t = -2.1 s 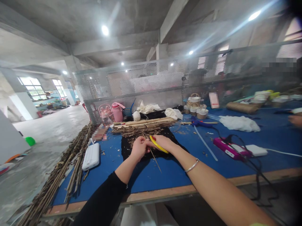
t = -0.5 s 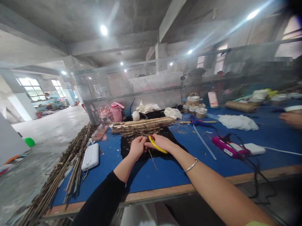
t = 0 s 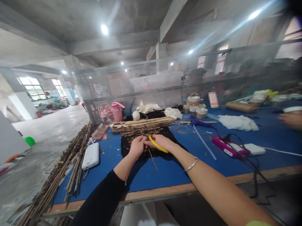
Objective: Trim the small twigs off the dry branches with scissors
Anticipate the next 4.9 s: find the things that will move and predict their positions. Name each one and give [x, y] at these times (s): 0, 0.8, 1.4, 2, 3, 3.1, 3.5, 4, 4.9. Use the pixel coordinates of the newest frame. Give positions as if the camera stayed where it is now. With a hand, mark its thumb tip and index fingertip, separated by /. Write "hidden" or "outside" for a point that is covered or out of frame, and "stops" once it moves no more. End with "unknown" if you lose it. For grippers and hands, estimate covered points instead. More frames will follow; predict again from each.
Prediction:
left hand: [147, 137]/[147, 142] [146, 138]/[148, 140] [146, 138]/[148, 140] [147, 135]/[147, 140] [150, 141]/[151, 144] [150, 141]/[151, 143] [150, 141]/[151, 143] stops

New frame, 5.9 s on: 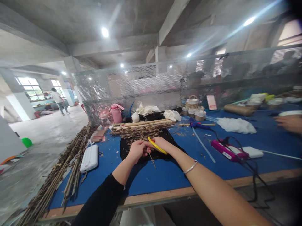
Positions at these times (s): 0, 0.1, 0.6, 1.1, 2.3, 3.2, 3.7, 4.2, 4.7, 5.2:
right hand: [145, 144]/[152, 148] [145, 145]/[153, 148] [146, 145]/[154, 148] [146, 145]/[152, 147] [145, 144]/[150, 143] stops

